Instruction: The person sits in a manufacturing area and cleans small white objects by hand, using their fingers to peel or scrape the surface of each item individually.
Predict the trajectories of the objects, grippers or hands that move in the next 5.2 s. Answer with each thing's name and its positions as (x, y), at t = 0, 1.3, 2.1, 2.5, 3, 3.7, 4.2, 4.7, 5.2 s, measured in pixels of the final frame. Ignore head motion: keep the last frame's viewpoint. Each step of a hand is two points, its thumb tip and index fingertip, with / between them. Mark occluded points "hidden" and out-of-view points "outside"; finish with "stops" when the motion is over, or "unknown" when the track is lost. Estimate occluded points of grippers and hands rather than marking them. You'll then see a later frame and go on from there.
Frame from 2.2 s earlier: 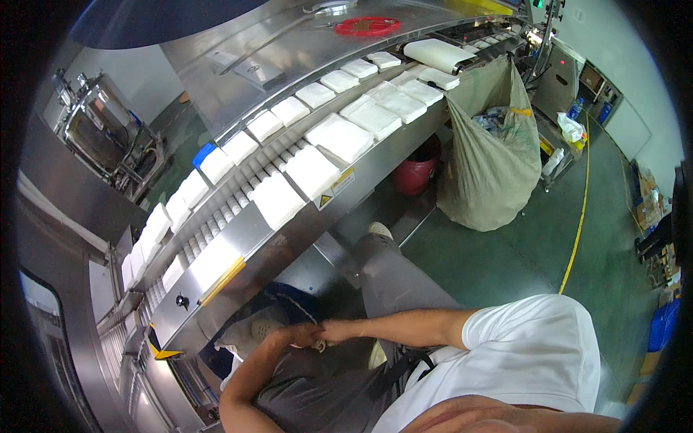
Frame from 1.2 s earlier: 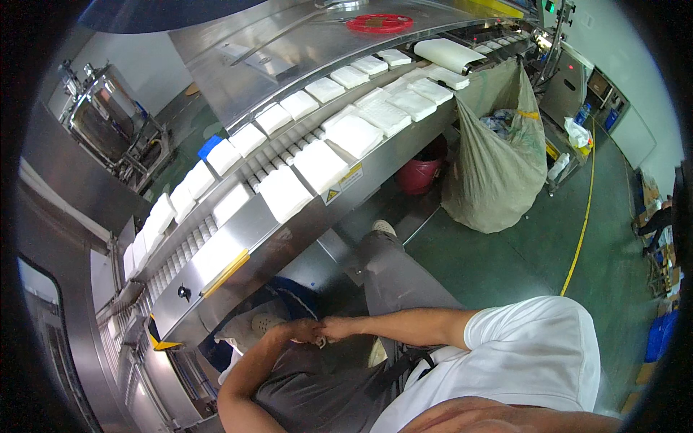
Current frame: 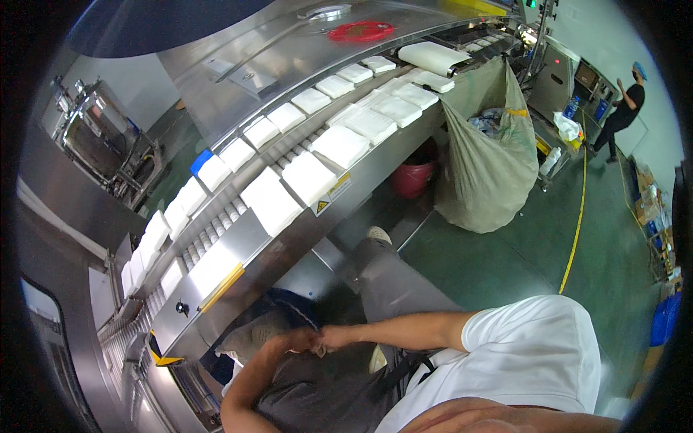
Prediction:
left hand: (310, 345)/(319, 343) (311, 347)/(315, 343) (297, 344)/(304, 345) (301, 345)/(299, 346) (300, 351)/(302, 351) (295, 337)/(300, 333) (299, 340)/(306, 335) (307, 347)/(315, 340) (309, 343)/(314, 340)
right hand: (312, 341)/(315, 347) (309, 341)/(320, 349) (354, 356)/(354, 350) (371, 357)/(370, 352) (375, 340)/(373, 342) (374, 340)/(372, 336) (375, 348)/(374, 342) (372, 345)/(372, 344) (368, 346)/(369, 342)

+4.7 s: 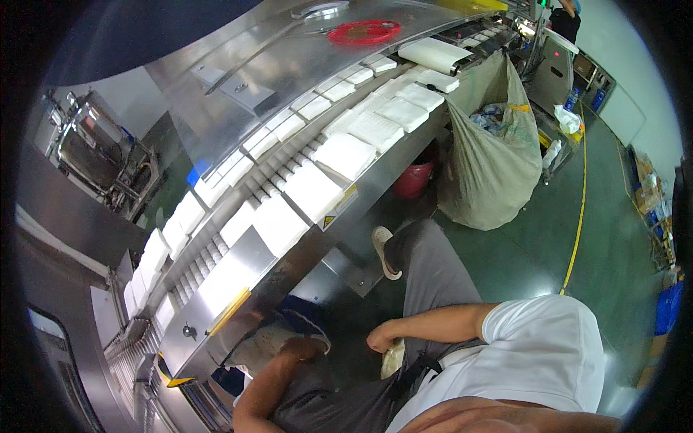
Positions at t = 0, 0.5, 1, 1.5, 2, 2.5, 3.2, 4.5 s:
left hand: (316, 356)/(324, 349) (319, 352)/(323, 348) (317, 352)/(324, 350) (315, 351)/(323, 349) (315, 347)/(317, 344) (314, 353)/(321, 352) (303, 344)/(305, 342) (318, 346)/(317, 344)

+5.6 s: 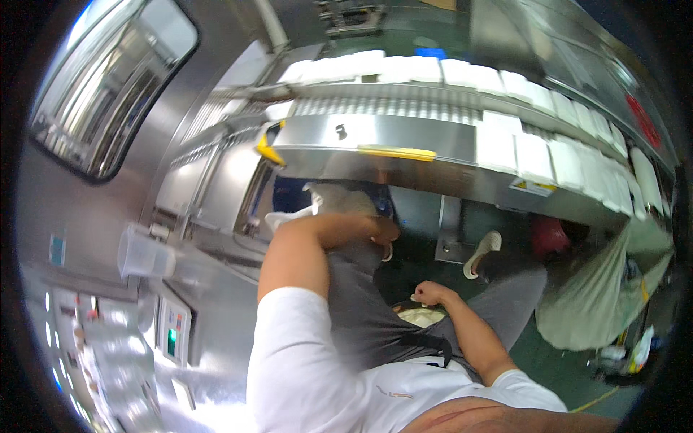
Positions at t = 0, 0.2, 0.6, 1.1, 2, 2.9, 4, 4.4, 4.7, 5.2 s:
left hand: (388, 245)/(382, 241) (382, 250)/(380, 244) (390, 253)/(384, 244) (384, 240)/(382, 235) (379, 243)/(369, 234) (391, 257)/(376, 250) stops

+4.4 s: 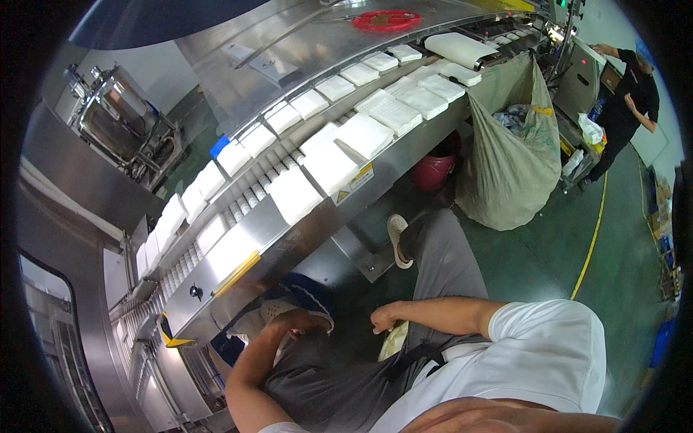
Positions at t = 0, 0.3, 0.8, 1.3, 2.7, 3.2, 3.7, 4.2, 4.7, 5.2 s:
left hand: (327, 328)/(314, 328) (327, 327)/(316, 329) (327, 327)/(313, 332) (326, 325)/(311, 331) (314, 323)/(307, 331) (317, 322)/(306, 317) (313, 321)/(308, 315) (313, 323)/(309, 310) (315, 323)/(308, 313) (321, 327)/(310, 313)
right hand: (375, 334)/(386, 328) (376, 334)/(386, 329) (375, 334)/(385, 328) (375, 334)/(386, 328) (375, 335)/(382, 328) (373, 332)/(381, 327) (385, 331)/(383, 330) (376, 331)/(373, 329) (367, 330)/(369, 325) (373, 327)/(375, 322)

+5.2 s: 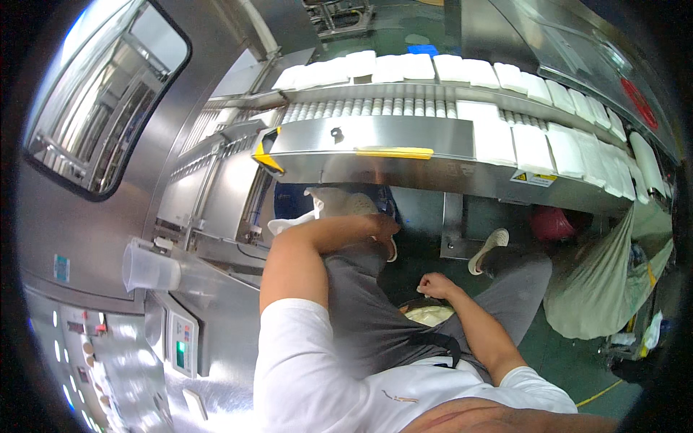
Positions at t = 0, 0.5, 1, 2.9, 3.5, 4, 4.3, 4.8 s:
left hand: (392, 252)/(393, 234) (400, 255)/(403, 238) (402, 245)/(401, 240) (412, 240)/(401, 237) (406, 243)/(400, 239) (399, 246)/(397, 238) stops
right hand: (422, 290)/(426, 289) (426, 291)/(430, 290) (425, 294)/(428, 287) (426, 286)/(427, 287) (423, 288)/(425, 287) (423, 286)/(424, 285) (425, 286)/(425, 281) (423, 278)/(431, 256)

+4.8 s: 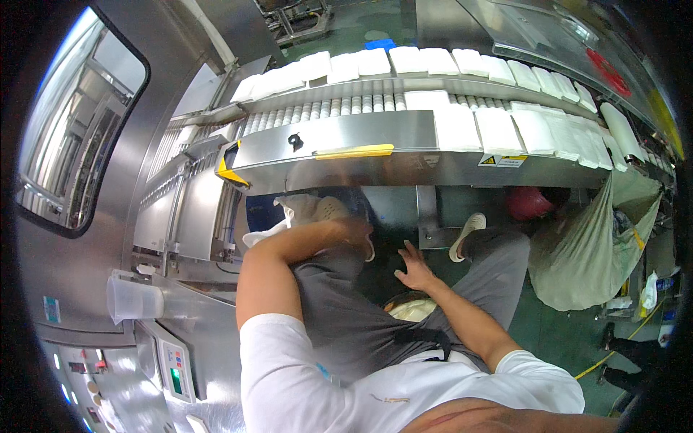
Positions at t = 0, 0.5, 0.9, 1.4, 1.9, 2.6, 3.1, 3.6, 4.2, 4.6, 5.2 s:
small white scrap: (398, 287) (392, 295) (398, 287) (407, 294) (411, 295) (409, 296) (406, 297) hidden hidden hidden hidden
left hand: (366, 248)/(363, 235) (348, 243)/(350, 238) (348, 236)/(355, 227) (360, 241)/(362, 234) (359, 238)/(355, 234) (356, 237)/(353, 235) (351, 239)/(350, 236) (349, 241)/(347, 230) (356, 240)/(355, 239) stops
right hand: (397, 273)/(402, 250) (397, 297)/(399, 290) (394, 285)/(397, 282) (401, 290)/(404, 287) (403, 288)/(407, 288) (403, 288)/(407, 287) (399, 290)/(403, 288) stops

